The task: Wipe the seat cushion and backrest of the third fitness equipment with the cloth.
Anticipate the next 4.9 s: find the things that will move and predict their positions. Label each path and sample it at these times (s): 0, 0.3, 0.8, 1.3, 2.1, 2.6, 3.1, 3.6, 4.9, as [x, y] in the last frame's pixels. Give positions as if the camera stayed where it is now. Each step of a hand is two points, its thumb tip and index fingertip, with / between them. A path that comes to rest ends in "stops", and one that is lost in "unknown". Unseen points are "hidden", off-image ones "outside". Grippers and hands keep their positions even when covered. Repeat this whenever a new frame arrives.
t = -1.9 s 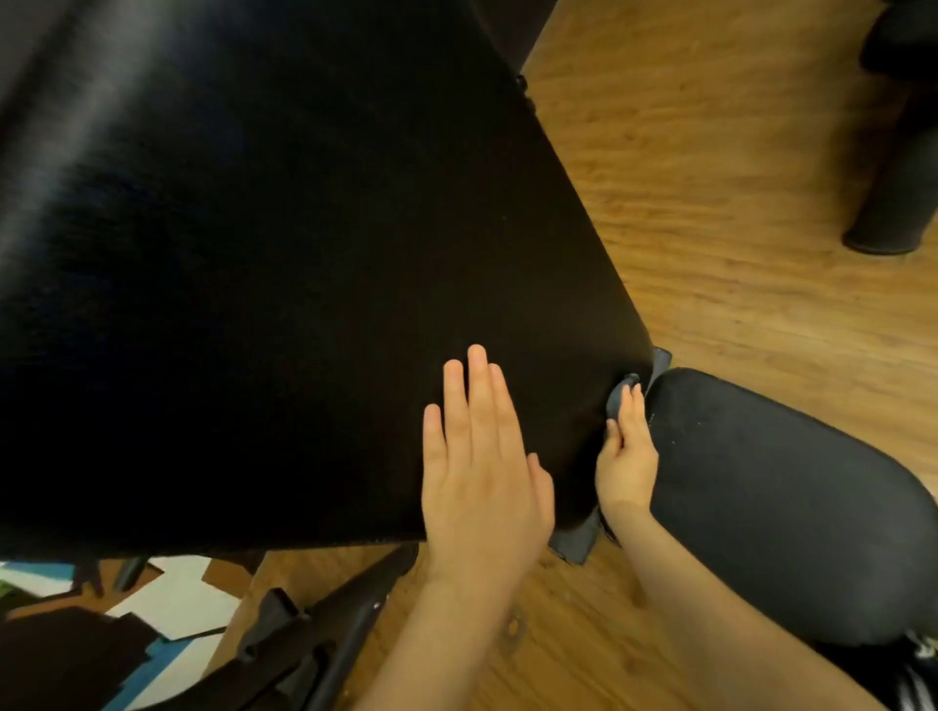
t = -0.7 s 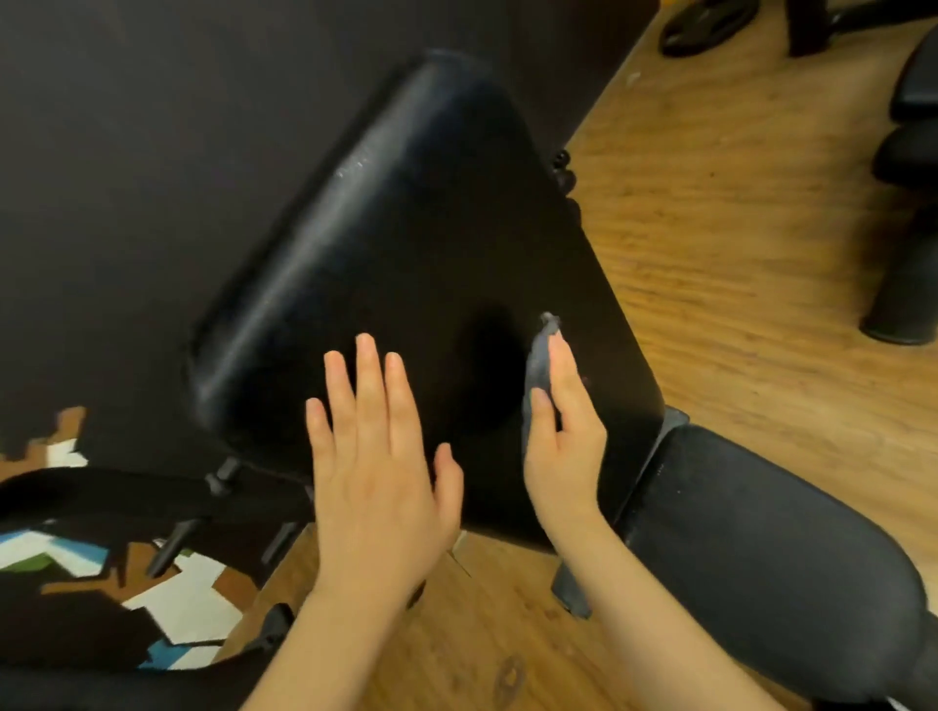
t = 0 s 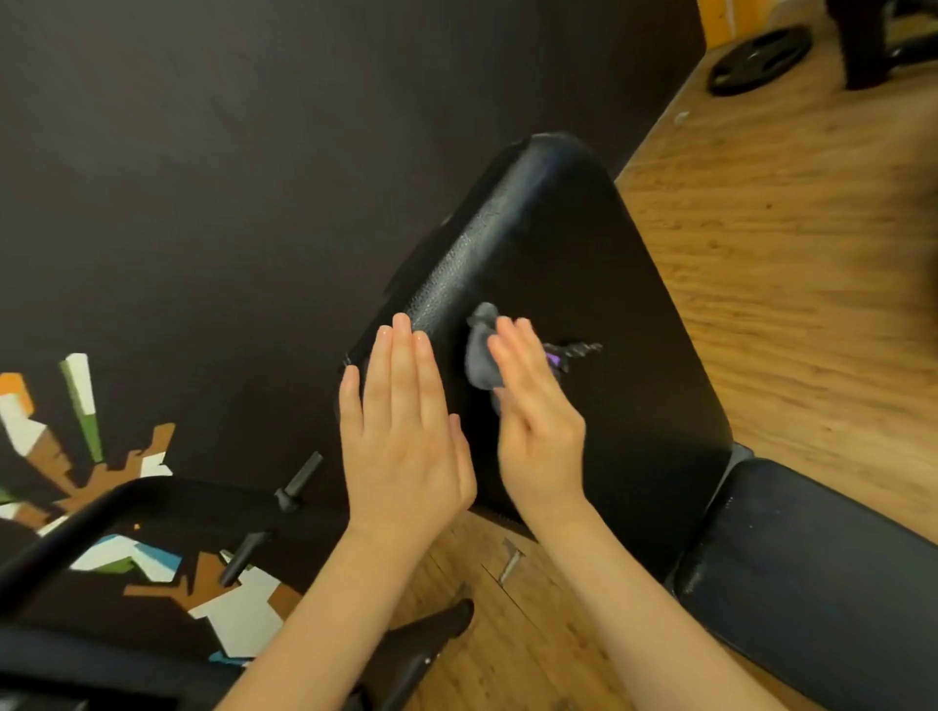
blue-gray cleaning cloth: [482, 349] [568, 407] [573, 427] [574, 448] [693, 545] [417, 350] [509, 403] [594, 480] [672, 545]
left hand: [442, 404]/[404, 326] [450, 405]/[411, 324] [464, 414]/[416, 330] [539, 508]/[524, 434] [607, 549]/[584, 476] [395, 459]/[332, 375] [427, 462]/[351, 370] [440, 487]/[392, 372] [457, 479]/[403, 381]
right hand: [502, 378]/[510, 328] [571, 434]/[582, 390] [575, 459]/[584, 414] [580, 474]/[591, 435] [693, 561]/[700, 531] [432, 395]/[430, 326] [518, 434]/[528, 386] [589, 506]/[614, 473] [661, 563]/[679, 544]

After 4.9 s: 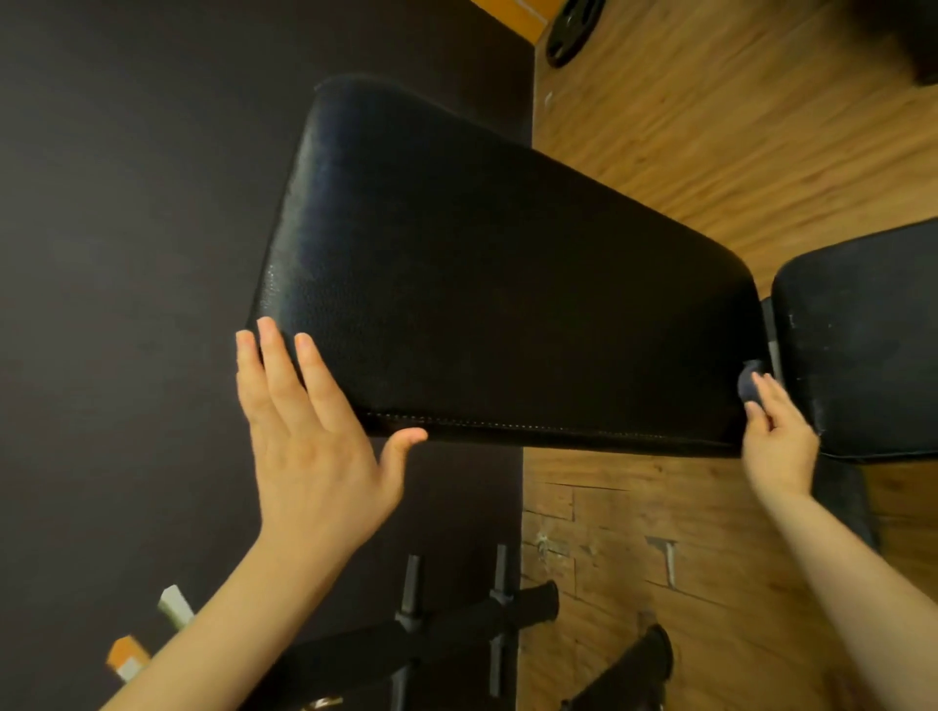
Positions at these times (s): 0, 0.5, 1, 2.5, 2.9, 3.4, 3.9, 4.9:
blue-gray cleaning cloth: [749, 383] [658, 392] [637, 385] [231, 413] [291, 444] [397, 431] [556, 431] [692, 446]
left hand: [420, 403]/[298, 330] [421, 395]/[297, 330] [423, 413]/[301, 324] [415, 458]/[268, 399] [485, 440]/[354, 429] [620, 449]/[495, 435] [692, 465]/[581, 460] [756, 485]/[656, 472]
right hand: [751, 407]/[757, 379] [658, 421]/[669, 380] [641, 407]/[646, 362] [252, 423]/[229, 398] [280, 440]/[288, 427] [413, 476]/[425, 447] [550, 476]/[557, 446] [678, 480]/[670, 451]

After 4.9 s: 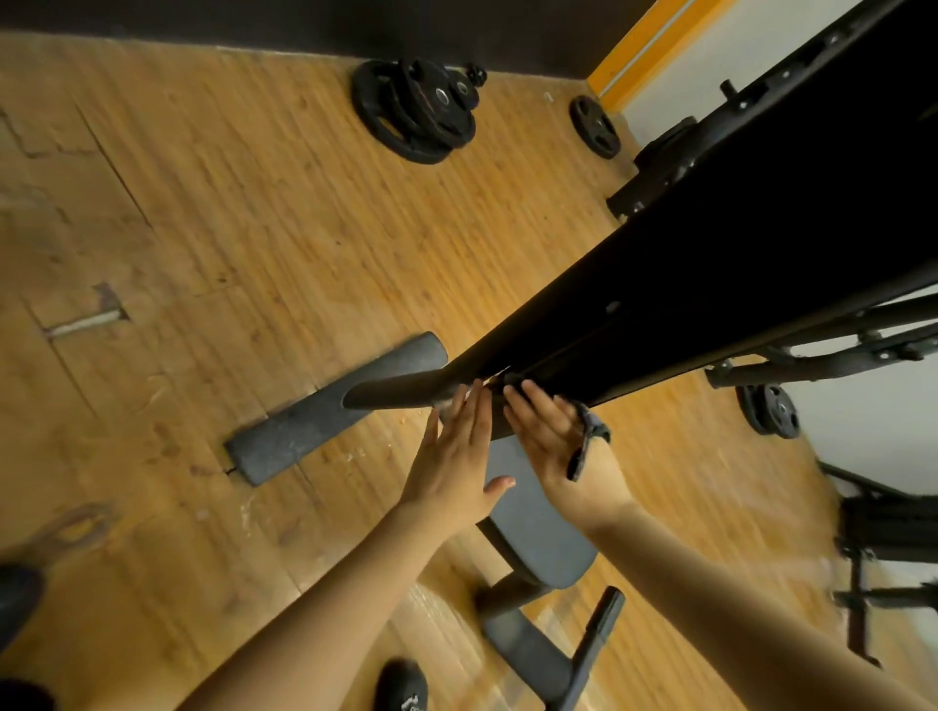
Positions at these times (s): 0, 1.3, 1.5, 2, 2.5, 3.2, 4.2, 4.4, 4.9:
blue-gray cleaning cloth: [586, 430] [519, 430] [569, 444] [615, 514] [845, 668] outside outside outside outside
left hand: [514, 467]/[481, 381] [490, 507]/[443, 448] [484, 508]/[439, 451] [595, 542]/[573, 476] [864, 687]/[854, 585] outside outside outside outside
right hand: [536, 424]/[525, 394] [500, 456]/[474, 435] [545, 466]/[529, 451] [641, 581]/[609, 531] [860, 691]/[849, 617] outside/[864, 709] outside outside outside

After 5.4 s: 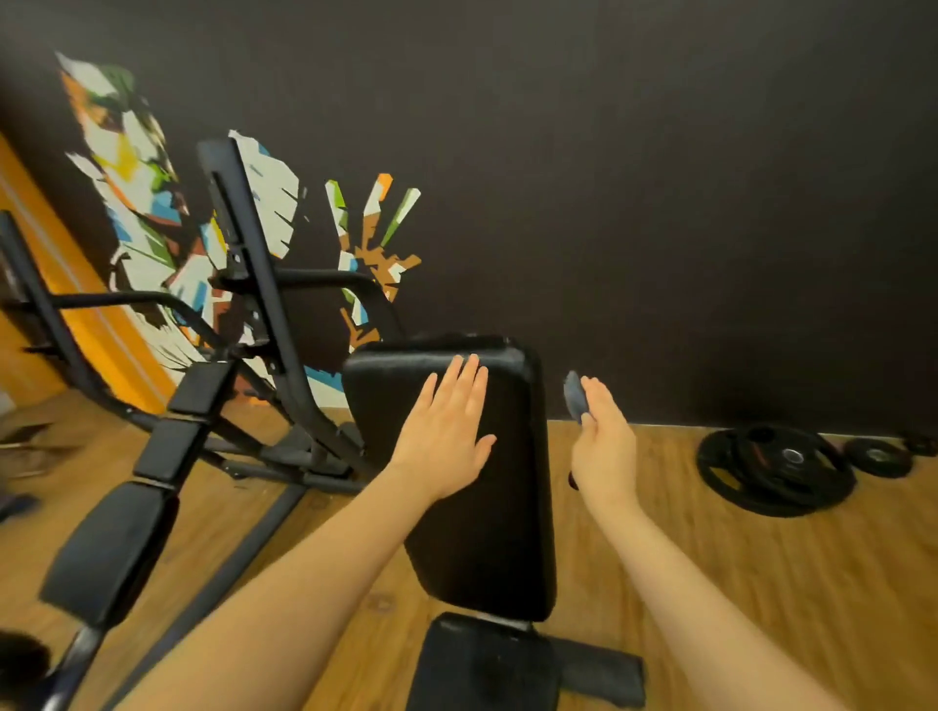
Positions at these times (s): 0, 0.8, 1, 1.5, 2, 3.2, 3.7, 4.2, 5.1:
blue-gray cleaning cloth: [575, 396] [513, 342] [550, 407] [553, 404] [549, 425] [549, 481] [548, 500] [548, 493] [551, 544]
left hand: [497, 424]/[482, 354] [499, 419]/[476, 341] [494, 420]/[475, 341] [497, 435]/[473, 357] [496, 431]/[476, 353] [513, 468]/[491, 425] [513, 466]/[492, 424] [513, 466]/[493, 425] [524, 523]/[509, 486]
right hand: [587, 413]/[587, 376] [525, 349]/[526, 321] [550, 413]/[553, 392] [549, 414]/[551, 392] [545, 432]/[556, 410] [550, 486]/[537, 469] [544, 509]/[558, 483] [544, 501]/[556, 475] [548, 551]/[560, 533]

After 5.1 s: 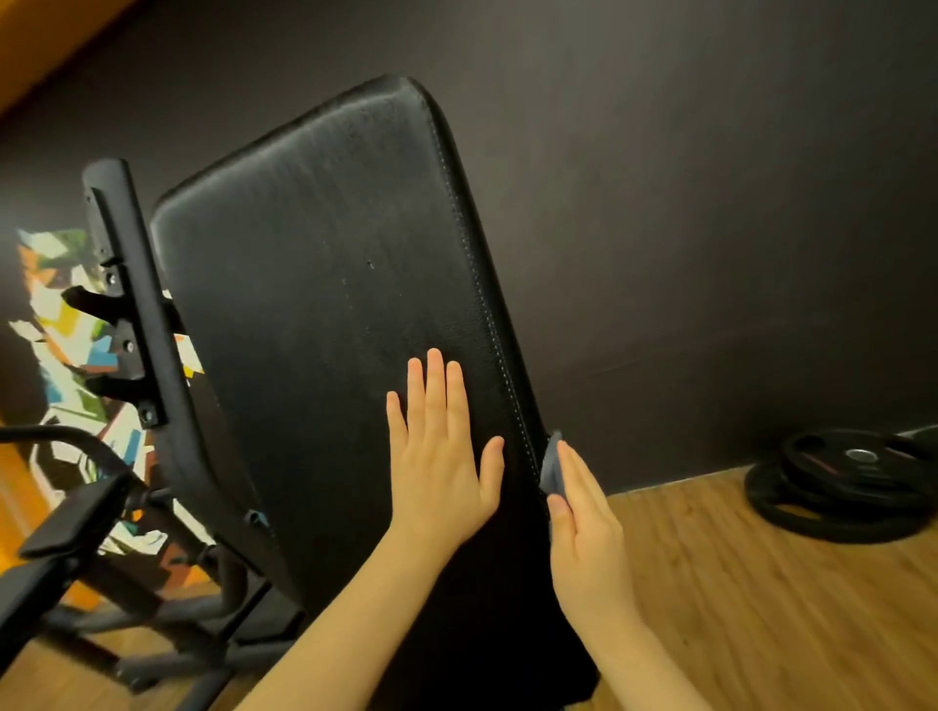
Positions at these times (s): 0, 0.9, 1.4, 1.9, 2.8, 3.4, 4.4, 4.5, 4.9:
blue-gray cleaning cloth: [551, 466] [571, 524] [565, 495] [460, 320] [390, 480] [405, 500] outside outside outside
left hand: [492, 435]/[449, 361] [505, 517]/[461, 437] [497, 557]/[454, 480] [432, 484]/[370, 422] [391, 546]/[351, 480] [375, 587]/[336, 524] outside outside outside
right hand: [550, 487]/[560, 435] [574, 551]/[580, 496] [571, 522]/[571, 469] [479, 348]/[460, 290] [431, 501]/[386, 477] [459, 514]/[405, 496] outside outside outside

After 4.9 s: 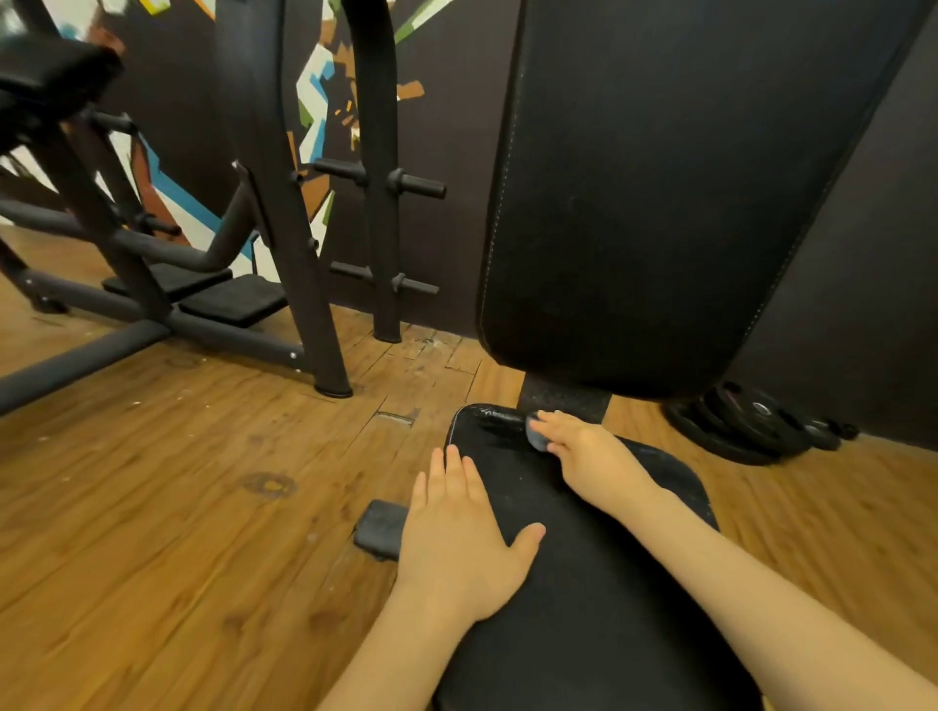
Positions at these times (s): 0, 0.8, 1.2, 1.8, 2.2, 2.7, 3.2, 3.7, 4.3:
blue-gray cleaning cloth: [536, 434] [500, 424] [539, 434] [587, 454] [659, 460] [659, 467] [570, 449] [528, 433] [478, 415]
right hand: [551, 438]/[530, 407] [522, 433]/[493, 398] [555, 441]/[533, 406] [598, 462]/[578, 428] [674, 469]/[654, 440] [673, 474]/[652, 448] [582, 450]/[561, 423] [538, 436]/[518, 413] [481, 417]/[466, 405]

